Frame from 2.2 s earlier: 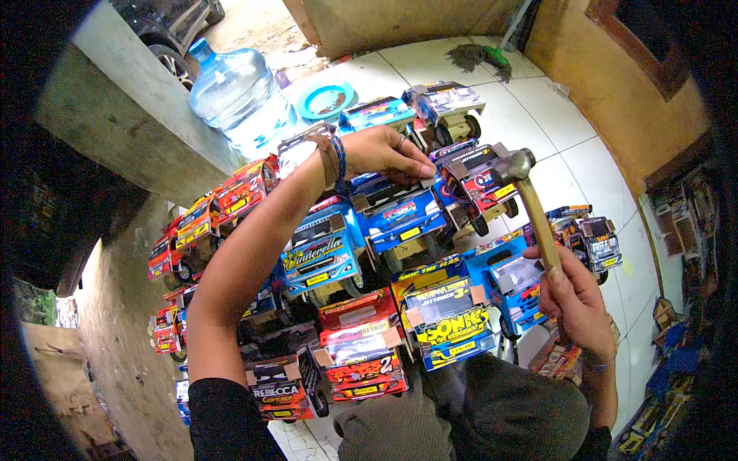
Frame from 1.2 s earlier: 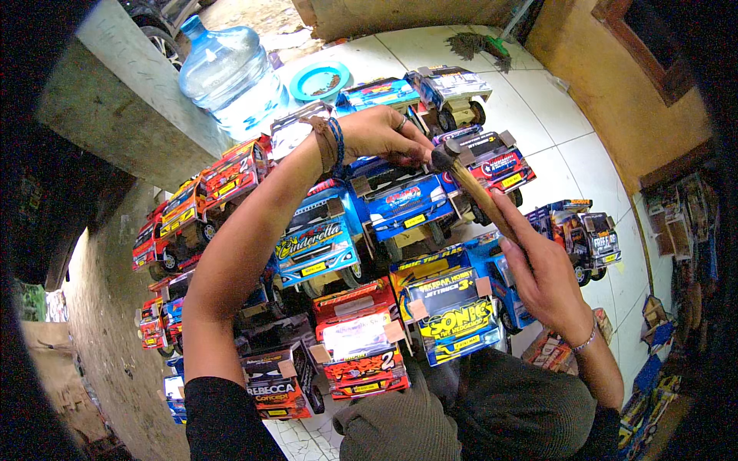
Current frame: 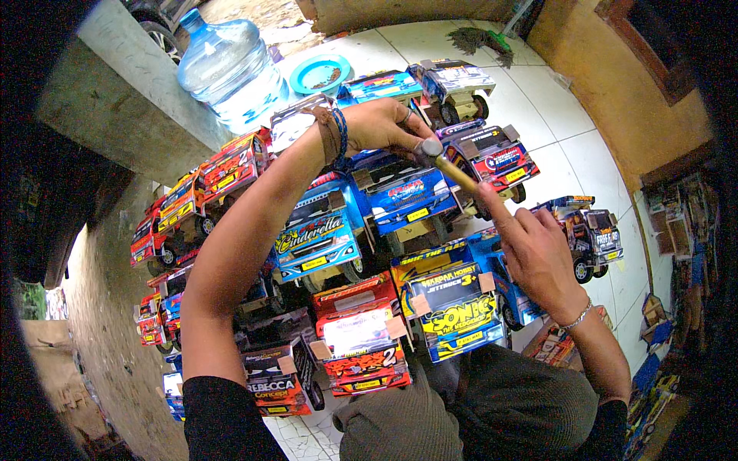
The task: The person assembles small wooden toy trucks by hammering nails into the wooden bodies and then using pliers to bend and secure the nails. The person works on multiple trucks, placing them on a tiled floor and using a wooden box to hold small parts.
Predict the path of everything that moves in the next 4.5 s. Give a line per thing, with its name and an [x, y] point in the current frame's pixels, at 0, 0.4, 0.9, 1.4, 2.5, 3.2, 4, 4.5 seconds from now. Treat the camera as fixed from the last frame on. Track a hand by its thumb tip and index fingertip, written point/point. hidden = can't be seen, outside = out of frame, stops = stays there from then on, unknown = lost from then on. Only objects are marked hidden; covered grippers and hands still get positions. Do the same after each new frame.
wooden-handled hammer: [459, 177] [453, 192] [454, 190] [452, 188] [598, 430] [512, 436] [518, 439] [520, 446]
left hand: [433, 153]/[437, 149] [435, 153]/[434, 152] [429, 154]/[432, 152] [430, 149]/[433, 151] [403, 120]/[408, 110] [535, 402]/[535, 401] [528, 399]/[534, 405] [555, 402]/[575, 402]
right hand: [507, 237]/[484, 186] [511, 245]/[482, 197] [504, 242]/[481, 191] [500, 242]/[482, 190] [594, 425]/[593, 421] [495, 409]/[500, 410] stops

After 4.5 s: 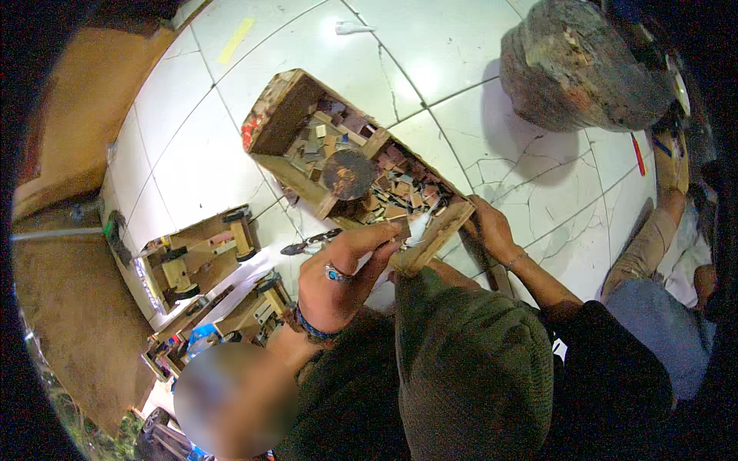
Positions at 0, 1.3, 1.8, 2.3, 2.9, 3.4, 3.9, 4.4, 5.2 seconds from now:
wooden-handled hammer: [492, 263] [432, 274] stops
white-handled pliers: [311, 243] [311, 243] [330, 251] [328, 266] [324, 286] [329, 293] [326, 300] [354, 305] [350, 292]
small square wood piece with nail: [399, 230] [256, 265] [261, 293] [260, 289] [252, 295] [256, 295] [261, 295] [283, 306] [276, 302]
left hand: [389, 251]/[385, 225] [269, 262]/[263, 252] [282, 286]/[265, 279] [275, 283]/[266, 271] [274, 298]/[252, 286] [276, 300]/[261, 283] [282, 303]/[266, 283] [296, 315]/[284, 298] [288, 309]/[274, 298]
right hand: [464, 219]/[469, 203] [382, 244]/[382, 225] [333, 255]/[338, 236] [357, 285]/[348, 259] [353, 295]/[345, 267] [361, 303]/[355, 274] [362, 304]/[344, 272] [373, 316]/[369, 294] [369, 301]/[355, 270]

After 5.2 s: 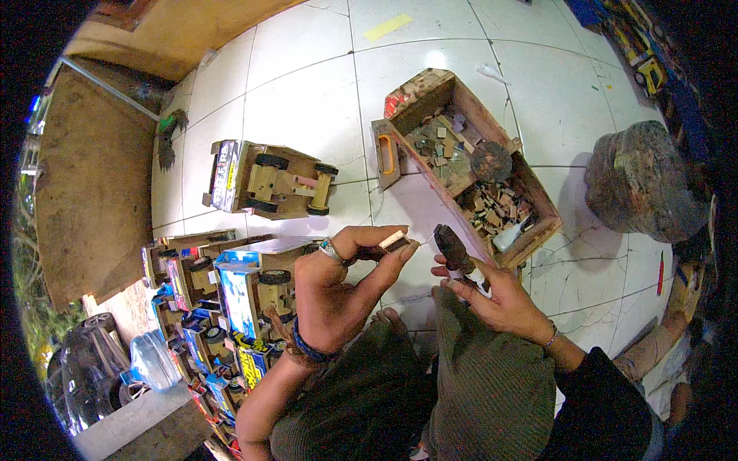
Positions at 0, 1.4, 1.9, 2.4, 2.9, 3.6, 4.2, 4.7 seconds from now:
white-handled pliers: [460, 262] [457, 262] [464, 260] [460, 257] [465, 258] [470, 245] [467, 246] [463, 250]
small square wood piece with nail: [394, 241] [401, 244] [406, 246] [408, 231] [416, 238] [400, 233] [403, 236] [402, 240]
left hand: [403, 251]/[394, 236] [409, 257]/[401, 238] [414, 256]/[406, 238] [419, 246]/[407, 230] [426, 254]/[415, 236] [417, 241]/[403, 229] [418, 242]/[405, 228] [419, 245]/[404, 235]
right hand: [450, 285]/[444, 256] [452, 284]/[457, 275] [460, 281]/[463, 266] [455, 281]/[451, 251] [458, 279]/[462, 265] [472, 272]/[466, 231] [472, 274]/[464, 235] [467, 275]/[471, 251]

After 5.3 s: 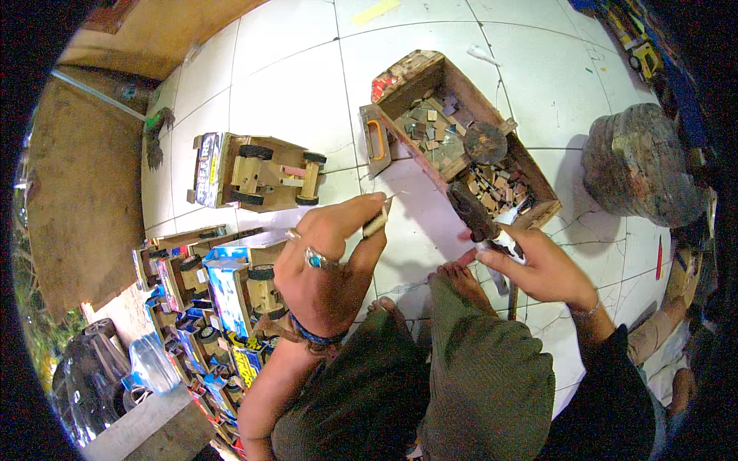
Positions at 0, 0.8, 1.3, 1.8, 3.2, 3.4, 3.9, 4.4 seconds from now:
wooden-handled hammer: [512, 300] [512, 300] [512, 300] [512, 300] hidden hidden hidden [176, 219]
white-handled pliers: [487, 230] [477, 241] [473, 240] [434, 234] [404, 240] stops
small square wood piece with nail: [376, 222] [399, 233] [403, 227] [331, 181] [151, 288] [138, 288] [127, 276] [136, 268]
left hand: [378, 223]/[377, 205] [390, 232]/[399, 212] [403, 223]/[403, 207] [340, 187]/[333, 170] [153, 299]/[149, 275] [136, 301]/[138, 283] [122, 279]/[126, 271] [131, 273]/[137, 263]
right hand: [484, 261]/[471, 239] [491, 276]/[475, 289] [473, 263]/[481, 288] [440, 259]/[436, 250] [548, 289]/[558, 282] [572, 281]/[582, 275] [645, 61]/[628, 30] [207, 208]/[216, 187]

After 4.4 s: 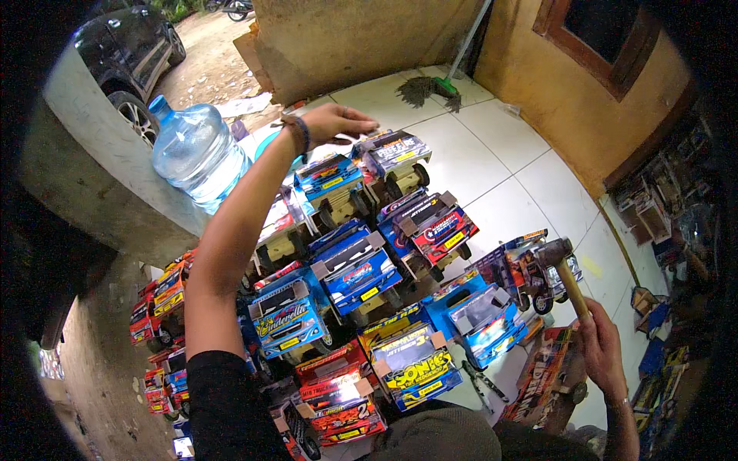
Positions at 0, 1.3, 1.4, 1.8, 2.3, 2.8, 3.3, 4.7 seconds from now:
wooden-handled hammer: [570, 282] [464, 163] [459, 159] [447, 144] [433, 140] [428, 130] [417, 141] [437, 133]
small square wood piece with nail: [372, 129] [408, 130] [408, 131] [408, 130] [405, 130] [406, 130] hidden [404, 129]
left hand: [371, 124]/[374, 127] [409, 129]/[408, 131] stops
right hand: [586, 315]/[579, 301] [481, 200]/[479, 179] [476, 195]/[474, 170] [464, 176]/[460, 148] [453, 170]/[448, 145] [454, 170]/[445, 137] [456, 179]/[440, 141] [464, 169]/[454, 137]

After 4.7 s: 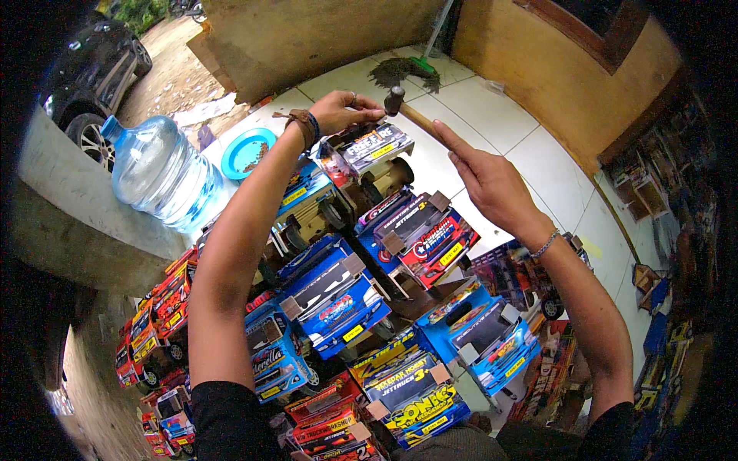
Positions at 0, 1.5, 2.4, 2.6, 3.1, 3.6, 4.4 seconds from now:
wooden-handled hammer: [421, 121] [415, 125] [413, 133] [421, 117] [423, 110] [418, 109] [694, 288]
right hand: [455, 161]/[441, 123] [448, 160]/[432, 125] [446, 163]/[432, 127] [449, 159]/[436, 122] [450, 160]/[434, 124] [458, 146]/[442, 114] [680, 341]/[693, 315]

